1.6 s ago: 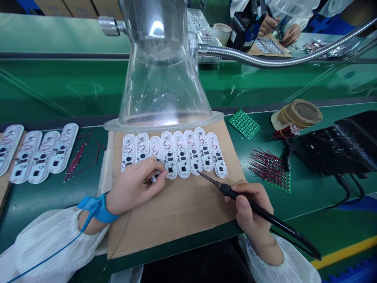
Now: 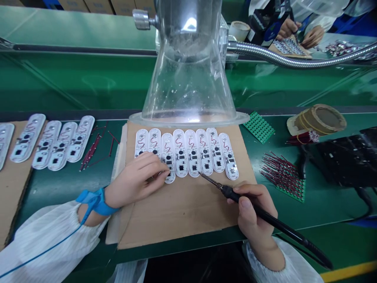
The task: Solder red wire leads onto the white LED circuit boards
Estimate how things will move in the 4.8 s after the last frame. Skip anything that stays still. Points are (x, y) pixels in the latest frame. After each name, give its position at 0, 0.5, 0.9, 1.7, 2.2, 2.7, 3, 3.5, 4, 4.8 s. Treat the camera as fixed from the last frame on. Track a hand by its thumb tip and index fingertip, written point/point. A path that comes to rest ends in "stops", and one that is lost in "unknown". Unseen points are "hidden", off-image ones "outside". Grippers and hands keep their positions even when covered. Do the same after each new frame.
black soldering iron: (253, 206) (249, 207) (248, 207) (241, 199) (239, 198) (238, 198) (239, 198) (235, 199) (235, 200) (228, 200)
thin solder wire: (165, 171) (165, 172) (165, 173) (156, 172) (156, 172) (157, 172) (156, 173) (156, 173) (154, 172) (141, 172)
left hand: (166, 170)/(169, 174) (166, 170)/(168, 175) (166, 171)/(169, 176) (156, 170)/(157, 174) (157, 171)/(159, 174) (157, 171)/(159, 174) (157, 171)/(159, 175) (157, 172)/(160, 175) (151, 169)/(156, 172) (142, 172)/(143, 176)
right hand: (235, 196)/(233, 192) (230, 197)/(230, 192) (229, 198)/(229, 192) (227, 190)/(225, 187) (224, 191)/(222, 188) (222, 190)/(220, 187) (223, 191)/(220, 186) (219, 193)/(218, 187) (220, 193)/(219, 187) (214, 193)/(212, 189)

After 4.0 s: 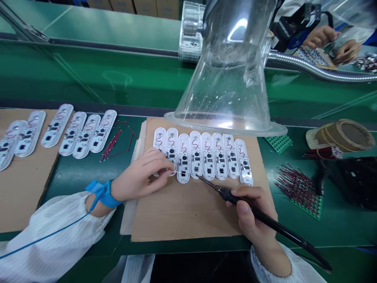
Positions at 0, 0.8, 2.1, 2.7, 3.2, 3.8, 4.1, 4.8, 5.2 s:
black soldering iron: (251, 209) (244, 209) (243, 210) (239, 209) (235, 208) (228, 199) (226, 200) stops
thin solder wire: (171, 171) (160, 171) (159, 171) (159, 170) (159, 170) (150, 166) stops
left hand: (168, 168)/(173, 172) (160, 170)/(161, 175) (160, 170)/(161, 175) (159, 170)/(162, 175) (159, 170)/(161, 175) (150, 166)/(150, 170) stops
right hand: (234, 200)/(233, 194) (229, 200)/(226, 195) (228, 200)/(224, 196) (223, 201)/(221, 195) (219, 203)/(217, 196) (212, 192)/(211, 187) stops

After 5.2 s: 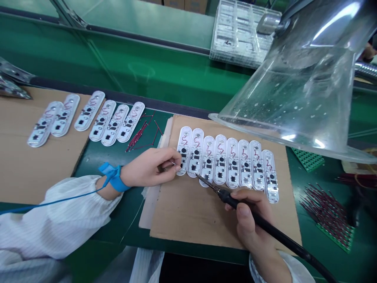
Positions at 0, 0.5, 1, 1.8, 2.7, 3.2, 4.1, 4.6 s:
black soldering iron: (251, 214) (251, 213) (248, 213) (241, 211) (234, 209) (233, 209) (230, 209) (307, 222)
thin solder wire: (176, 164) (175, 164) (175, 164) (166, 159) (167, 162) (167, 163) (166, 163) (160, 154)
left hand: (176, 165)/(176, 168) (175, 165)/(176, 168) (174, 165)/(175, 168) (165, 160)/(163, 161) (166, 163)/(165, 165) (167, 164)/(165, 167) (165, 164)/(164, 165) (164, 150)/(159, 166)
right hand: (235, 204)/(234, 197) (235, 206)/(233, 197) (232, 207)/(229, 196) (222, 200)/(220, 193) (217, 200)/(215, 193) (216, 204)/(214, 193) (214, 213)/(210, 192) (290, 210)/(286, 200)

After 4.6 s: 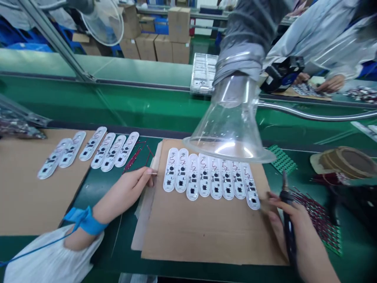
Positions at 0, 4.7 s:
thin solder wire: (151, 173) (76, 214)
left hand: (154, 169)/(150, 185) (97, 141)/(87, 141)

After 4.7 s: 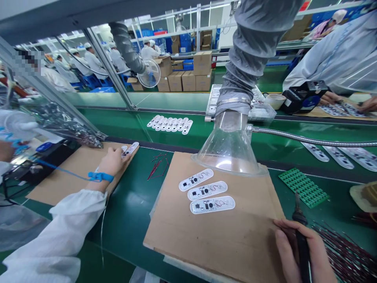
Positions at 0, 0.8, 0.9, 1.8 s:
black soldering iron: hidden (290, 255) (272, 245) (262, 213)
thin solder wire: (106, 208) hidden hidden (208, 184)
bunch of three white LED boards: (207, 191) (207, 191) (207, 192) (235, 199)
white oval LED board: (131, 150) (191, 173) (193, 176) (215, 190)
left hand: (131, 153)/(124, 152) (185, 179)/(183, 177) (188, 185)/(186, 182) (211, 189)/(208, 190)

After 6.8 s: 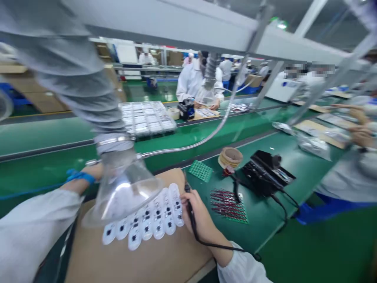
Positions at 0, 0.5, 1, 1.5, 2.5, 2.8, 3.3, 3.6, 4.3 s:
black soldering iron: (190, 208) (190, 207) (190, 206) (186, 213) (186, 223) (198, 209) (209, 201) (206, 203) (205, 204)
thin solder wire: hidden hidden hidden outside (164, 221) (163, 214) (136, 213) (138, 212) (142, 211)
small stack of white LED boards: hidden (36, 228) outside outside outside outside outside outside hidden

